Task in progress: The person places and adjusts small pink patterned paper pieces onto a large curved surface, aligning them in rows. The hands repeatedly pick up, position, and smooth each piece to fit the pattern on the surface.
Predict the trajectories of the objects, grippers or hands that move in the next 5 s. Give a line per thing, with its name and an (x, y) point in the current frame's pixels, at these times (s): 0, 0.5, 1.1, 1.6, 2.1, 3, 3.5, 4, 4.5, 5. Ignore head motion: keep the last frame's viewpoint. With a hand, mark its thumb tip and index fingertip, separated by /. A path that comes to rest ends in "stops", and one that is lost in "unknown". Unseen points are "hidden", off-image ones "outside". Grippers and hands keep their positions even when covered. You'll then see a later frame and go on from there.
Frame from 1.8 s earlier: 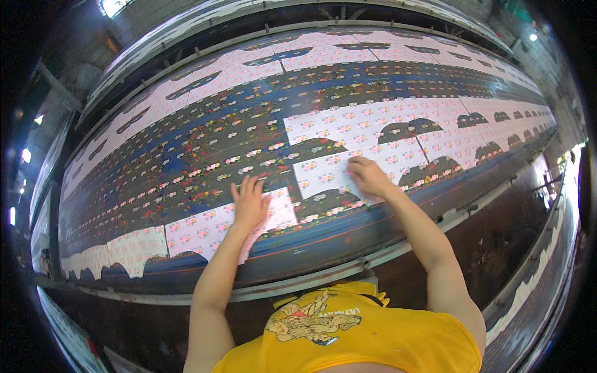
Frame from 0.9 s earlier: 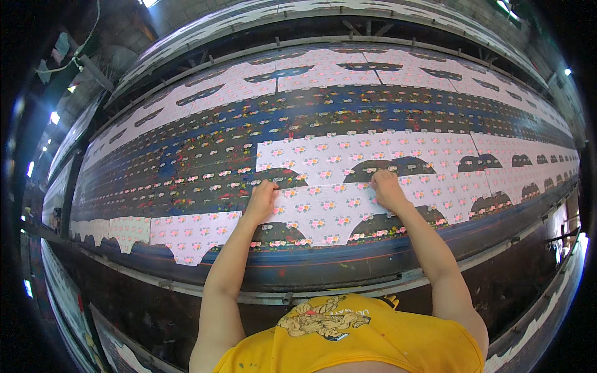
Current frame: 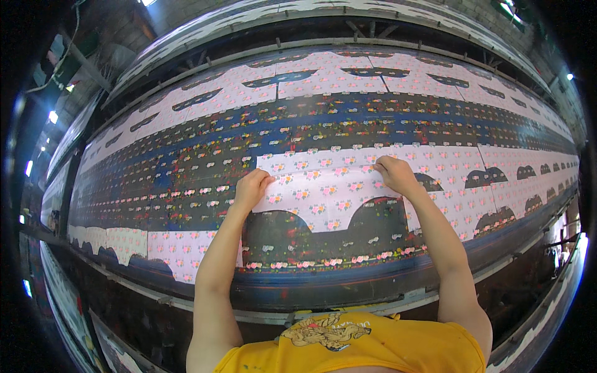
pink floral cut piece: (325, 196) (324, 177) (325, 175) (325, 174) (325, 189) (324, 255) (331, 255) stops
left hand: (273, 179)/(267, 178) (279, 162)/(269, 162) (276, 159)/(272, 155) (277, 159)/(274, 157) (260, 183)/(254, 182) (270, 231)/(263, 227) (297, 249)/(292, 225) (384, 219)/(384, 206) (403, 196)/(401, 194) (410, 194)/(406, 193)
right hand: (376, 168)/(380, 166) (369, 153)/(374, 152) (369, 153)/(373, 149) (369, 154)/(372, 151) (390, 172)/(393, 167) (385, 216)/(390, 211) (391, 240)/(394, 222) (463, 202)/(462, 195) (472, 190)/(473, 185) (472, 190)/(474, 187)

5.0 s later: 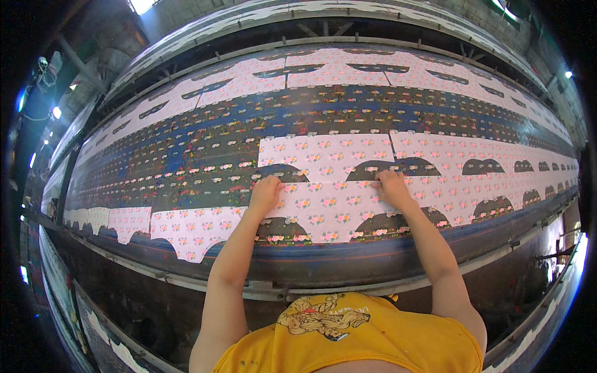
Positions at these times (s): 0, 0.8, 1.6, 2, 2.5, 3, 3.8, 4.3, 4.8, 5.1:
pink floral cut piece: (328, 206) (329, 186) (324, 154) (324, 154) (323, 154) (324, 172) (324, 229) (348, 223) stops
left hand: (282, 186)/(278, 185) (275, 170)/(270, 169) (280, 143)/(275, 142) (278, 143)/(275, 142) (279, 144)/(276, 142) (254, 168)/(247, 168) (269, 207)/(266, 203) (331, 210)/(332, 204) (404, 184)/(404, 180) (401, 183)/(401, 179)
right hand: (377, 185)/(380, 181) (381, 163)/(385, 160) (368, 140)/(373, 137) (368, 140)/(372, 138) (370, 142)/(372, 139) (395, 157)/(400, 153) (386, 196)/(392, 192) (446, 200)/(447, 198) (473, 179)/(474, 175) (471, 180)/(473, 177)

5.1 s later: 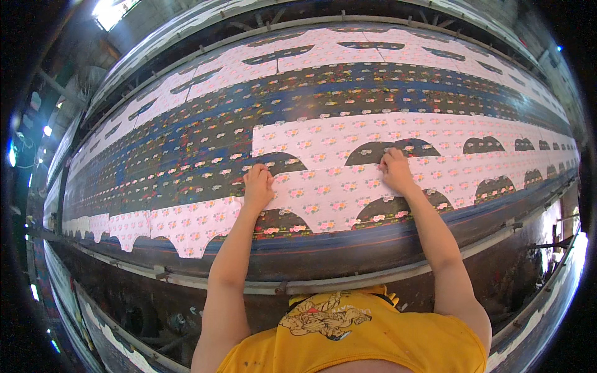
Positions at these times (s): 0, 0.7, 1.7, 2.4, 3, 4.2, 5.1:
pink floral cut piece: (328, 194) (331, 194) (320, 143) (319, 142) (319, 137) (325, 218) (308, 221)
left hand: (271, 180)/(269, 176) (268, 176)/(265, 175) (270, 132)/(264, 131) (270, 132)/(268, 130) (265, 134)/(260, 133) (266, 197)/(262, 188) (397, 162)/(398, 156)
right hand: (382, 168)/(385, 165) (379, 169)/(381, 166) (365, 119)/(370, 117) (363, 121)/(368, 117) (373, 125)/(377, 119) (391, 181)/(398, 177) (471, 159)/(473, 157)

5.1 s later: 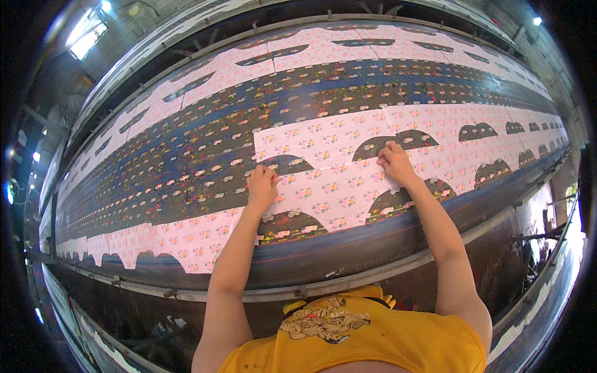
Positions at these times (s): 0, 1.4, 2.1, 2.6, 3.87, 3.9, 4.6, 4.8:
pink floral cut piece: (334, 192) (323, 147) (323, 144) (326, 139) (345, 217) stops
left hand: (275, 180)/(274, 173) (268, 137)/(266, 134) (271, 135)/(269, 133) (269, 140)/(265, 136) (311, 197)/(311, 186) (321, 194)/(322, 184) (399, 153)/(398, 150) (396, 155)/(396, 151)
right hand: (382, 160)/(384, 158) (365, 118)/(369, 117) (363, 116)/(366, 114) (373, 119)/(375, 115) (420, 166)/(423, 163) (426, 164)/(429, 162) (466, 143)/(467, 140) (464, 144)/(466, 141)

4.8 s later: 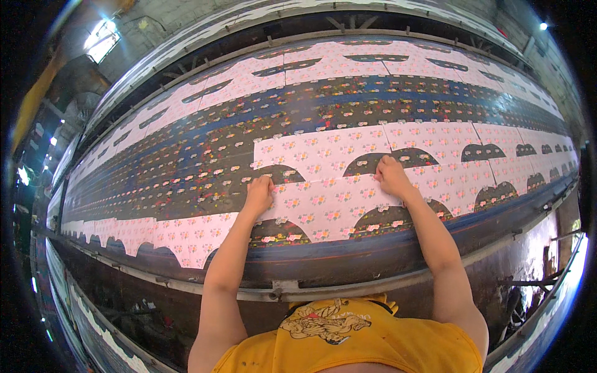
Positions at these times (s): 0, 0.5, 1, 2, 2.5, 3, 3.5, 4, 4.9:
pink floral cut piece: (328, 204) (326, 205) (320, 171) (321, 156) (319, 151) (325, 225) (324, 226) (196, 238) (196, 238)
left hand: (272, 189)/(271, 185) (273, 189)/(268, 189) (266, 159)/(261, 158) (271, 142)/(269, 143) (268, 145)/(262, 145) (251, 212)/(240, 209) (265, 208)/(256, 204) (325, 201)/(319, 196) (403, 183)/(399, 179)
right hand: (376, 177)/(380, 173) (377, 176)/(381, 175) (373, 144)/(377, 142) (362, 132)/(366, 128) (368, 131)/(372, 130) (401, 195)/(405, 194) (383, 190)/(391, 186) (444, 185)/(448, 184) (472, 170)/(474, 168)

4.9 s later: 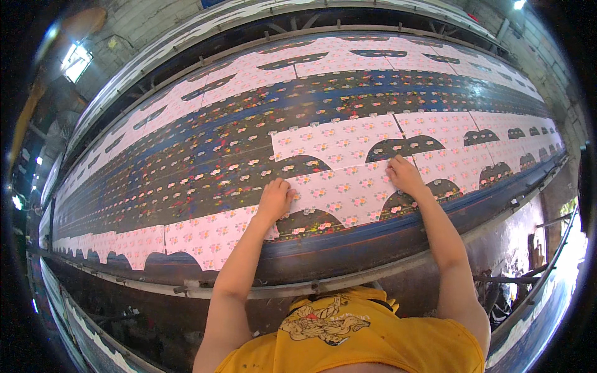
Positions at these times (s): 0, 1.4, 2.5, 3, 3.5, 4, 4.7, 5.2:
pink floral cut piece: (347, 191) (353, 191) (341, 143) (340, 143) (343, 139) (372, 191) (352, 211) (354, 213)
left hand: (294, 192)/(289, 189) (298, 183)/(296, 182) (290, 140)/(285, 139) (289, 136)/(288, 134) (292, 142)/(288, 140) (298, 202)/(291, 202) (295, 197)/(286, 198) (291, 204)/(286, 203)
right hand: (389, 170)/(393, 168) (389, 163)/(391, 162) (377, 123)/(382, 121) (373, 121)/(377, 120) (379, 125)/(376, 121) (419, 174)/(422, 169) (390, 177)/(397, 175) (400, 181)/(401, 177)

